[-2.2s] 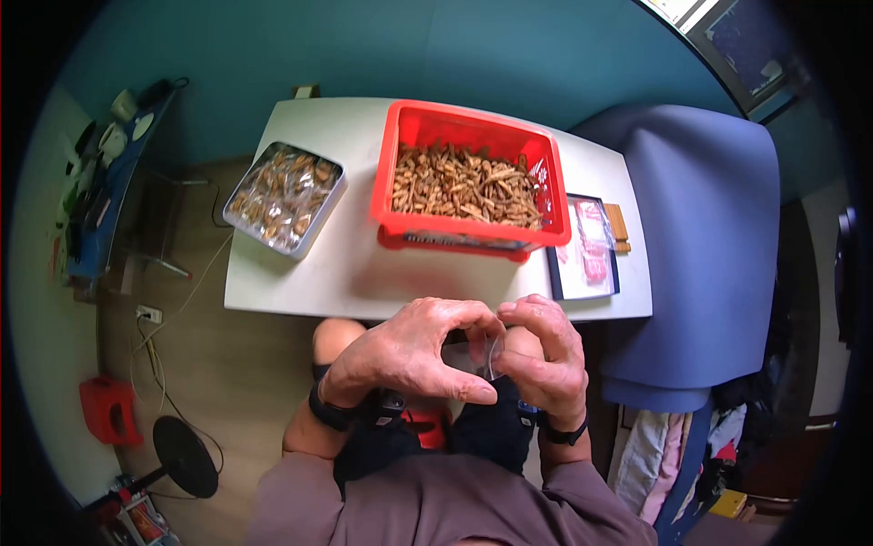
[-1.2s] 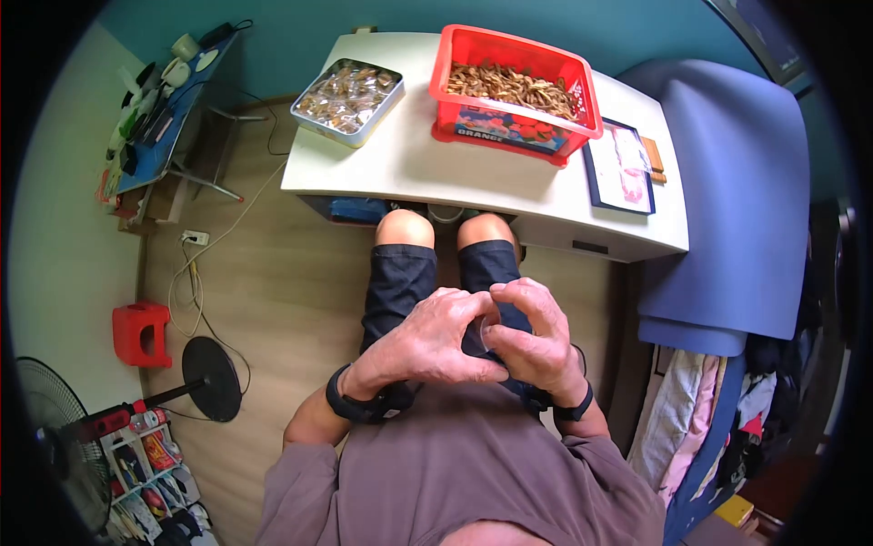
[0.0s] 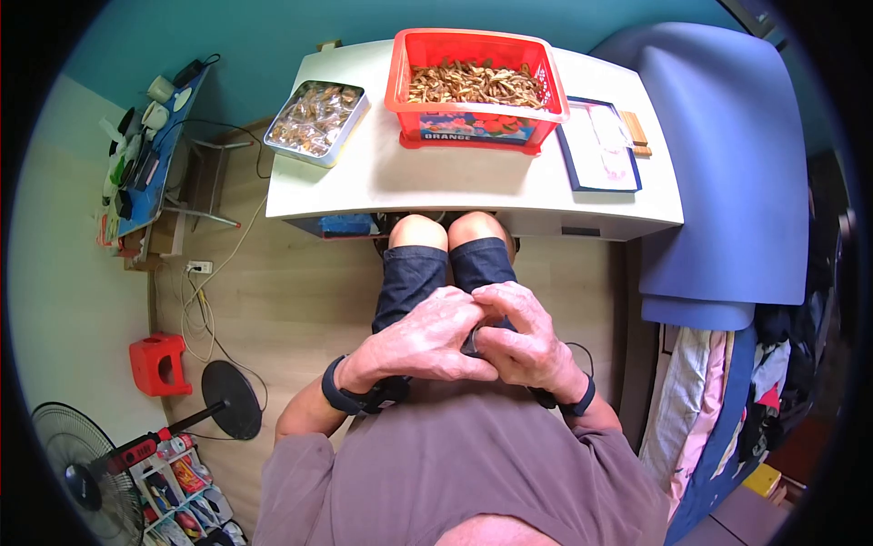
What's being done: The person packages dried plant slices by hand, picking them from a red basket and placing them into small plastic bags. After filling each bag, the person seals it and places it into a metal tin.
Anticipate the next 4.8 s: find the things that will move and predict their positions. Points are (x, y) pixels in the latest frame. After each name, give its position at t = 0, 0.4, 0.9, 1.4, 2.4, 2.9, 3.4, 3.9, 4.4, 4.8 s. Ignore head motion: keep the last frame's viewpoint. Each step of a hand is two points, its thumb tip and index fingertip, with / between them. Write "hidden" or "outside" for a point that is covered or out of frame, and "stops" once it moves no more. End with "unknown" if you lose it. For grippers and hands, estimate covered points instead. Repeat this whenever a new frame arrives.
small clear zip bag: (475, 341) (483, 351) (500, 376) (492, 396) (483, 381) (502, 342) (483, 353) (494, 340) (475, 342) (463, 349)
left hand: (493, 368)/(493, 324) (475, 349)/(502, 316) (494, 359)/(492, 349) (497, 385)/(489, 378) (497, 357)/(489, 353) (496, 368)/(499, 348) (492, 385)/(484, 368) (489, 365)/(481, 356) (470, 358)/(474, 347) (449, 335)/(459, 333)
right hand: (477, 347)/(486, 336) (495, 351)/(500, 338) (502, 361)/(503, 349) (507, 392)/(501, 387) (494, 392)/(477, 386) (498, 355)/(484, 355) (484, 381)/(485, 374) (487, 361)/(488, 351) (483, 356)/(486, 348) (476, 363)/(478, 358)

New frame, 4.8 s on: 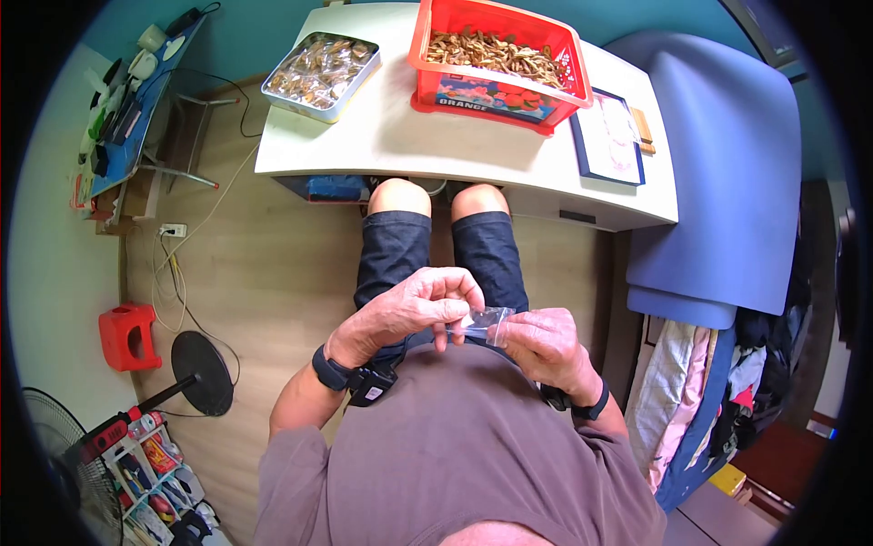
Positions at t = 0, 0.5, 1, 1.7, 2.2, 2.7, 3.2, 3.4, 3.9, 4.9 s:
small clear zip bag: (484, 326) (478, 325) (484, 334) (494, 328) (508, 207) (526, 74) (506, 62) (511, 64) (491, 53) (425, 21)
left hand: (472, 310)/(479, 308) (481, 356)/(494, 294) (494, 372)/(503, 326) (509, 359)/(513, 329) (533, 244)/(526, 221) (547, 89)/(537, 73) (525, 64)/(509, 50) (527, 69)/(510, 51) (510, 57)/(490, 40) (457, 18)/(442, 29)
right hand: (496, 341)/(500, 336) (495, 344)/(496, 337) (507, 350)/(499, 343) (519, 343)/(517, 335) (558, 259)/(562, 247) (546, 52)/(543, 46) (506, 73)/(488, 64) (497, 77)/(480, 71) (490, 77)/(489, 71) (502, 71)/(501, 69)

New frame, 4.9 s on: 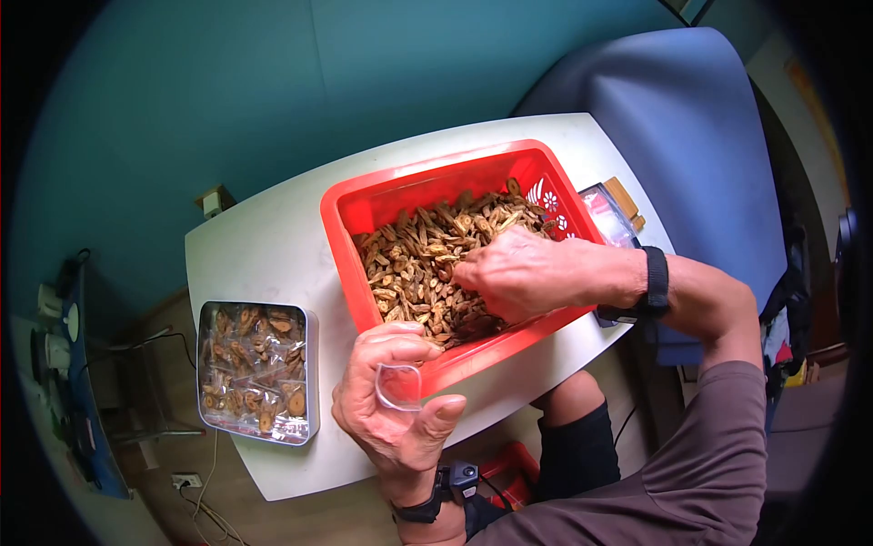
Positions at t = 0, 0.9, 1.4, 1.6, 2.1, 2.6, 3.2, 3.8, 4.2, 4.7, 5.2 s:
small clear zip bag: (398, 388) (468, 351) (462, 355) (462, 355) (491, 363) (486, 326) (386, 347) (407, 338) (432, 335) (470, 340) (486, 342)
thin dried plant slice: hidden hidden hidden hidden hidden hidden hidden hidden (497, 267) (528, 295) (512, 324)
left hand: (476, 402)/(419, 349) (524, 350)/(473, 327) (524, 354)/(467, 332) (521, 360)/(471, 332) (538, 387)/(496, 349) (521, 350)/(497, 316) (460, 346)/(415, 324) (468, 337)/(424, 322) (486, 331)/(450, 316) (516, 332)/(484, 311) (501, 341)/(493, 313)
right hand: (493, 289)/(488, 284) (513, 337)/(524, 323) (503, 346)/(481, 334) (500, 356)/(474, 347) (528, 370)/(510, 370) (532, 323)/(505, 309) (518, 283)/(491, 274) (507, 291)/(484, 284) (502, 281)/(491, 263) (539, 301)/(549, 273) (522, 337)/(531, 317)

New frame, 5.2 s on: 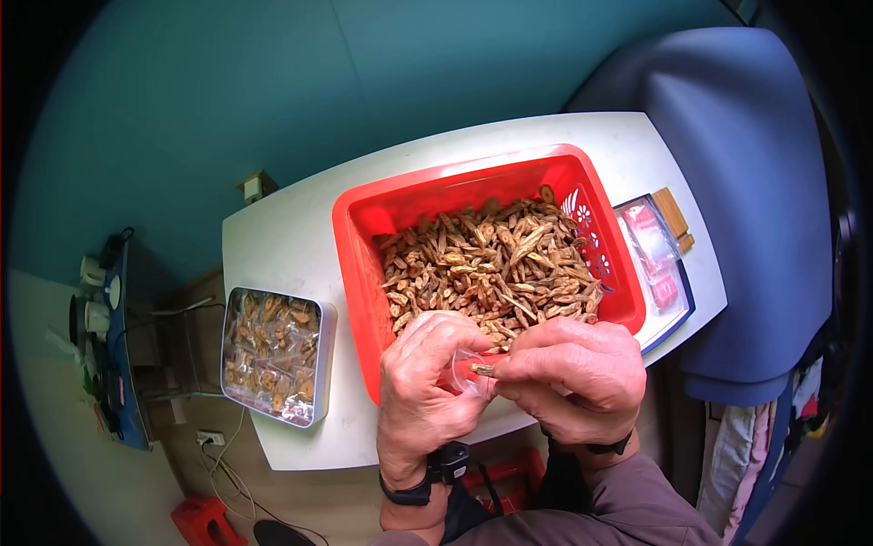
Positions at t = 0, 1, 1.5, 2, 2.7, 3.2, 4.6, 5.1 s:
small clear zip bag: (472, 373) (457, 369) (390, 373) (326, 377) (333, 373) (349, 378) (450, 371) (454, 368)
oval dried plant slice: hidden hidden hidden hidden hidden (473, 319) hidden (447, 369)
left hand: (491, 373)/(482, 346) (482, 371)/(466, 355) (445, 359)/(414, 362) (376, 354)/(346, 362) (383, 351)/(351, 357) (398, 356)/(363, 360) (466, 360)/(452, 356) (462, 372)/(448, 354)
right hand: (496, 384)/(503, 368) (466, 403)/(462, 373) (524, 302)/(522, 283) (519, 335)/(491, 326) (504, 337)/(495, 326) (478, 315)/(478, 307) (453, 389)/(447, 366) (455, 388)/(449, 364)

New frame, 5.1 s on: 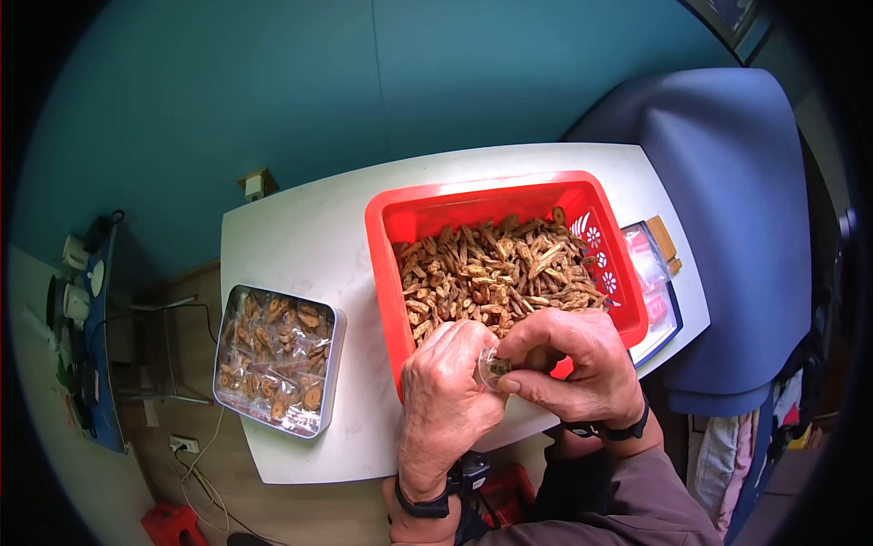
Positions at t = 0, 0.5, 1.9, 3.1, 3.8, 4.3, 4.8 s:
small clear zip bag: (491, 370) hidden outside outside outside outside outside
oval dried plant slice: (499, 366) hidden outside hidden hidden hidden outside
left hand: (496, 374)/(488, 356) (486, 369)/(484, 354) outside outside outside outside outside
right hand: (504, 385)/(504, 360) (490, 371)/(496, 362) outside outside outside outside outside

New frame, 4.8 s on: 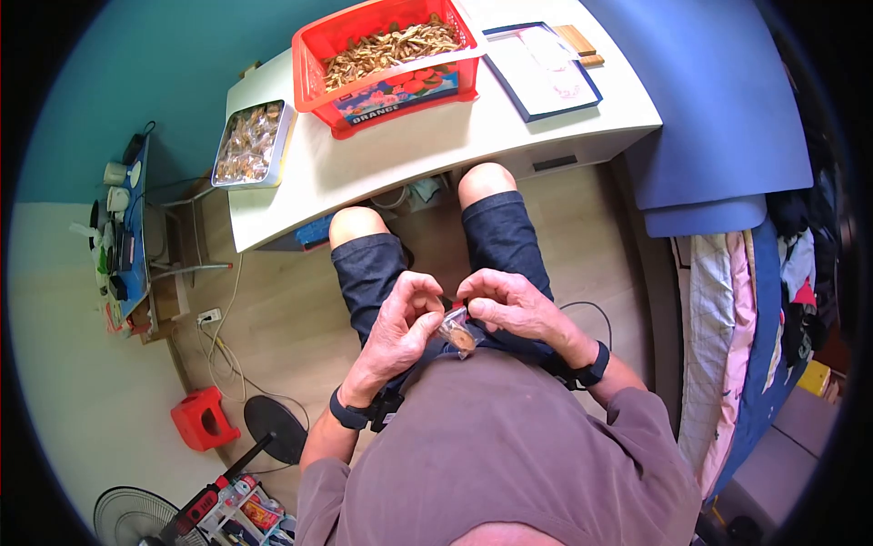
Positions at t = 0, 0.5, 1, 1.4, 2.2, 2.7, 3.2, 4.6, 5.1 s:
small clear zip bag: (458, 332) (453, 308) (458, 331) (459, 333) (438, 316) (270, 201) (243, 177) (248, 165) (253, 165)
left hand: (443, 319)/(441, 294) (438, 302)/(435, 280) (447, 322)/(449, 318) (443, 325)/(440, 331) (425, 307)/(423, 317) (256, 209)/(260, 213) (233, 172)/(232, 174) (246, 166)/(241, 167) (248, 167)/(245, 168)
right hand: (467, 307)/(459, 302) (455, 326)/(460, 315) (457, 347)/(467, 329) (456, 348)/(461, 330) (443, 331)/(445, 321) (469, 248)/(463, 237) (468, 206)/(467, 201) stops

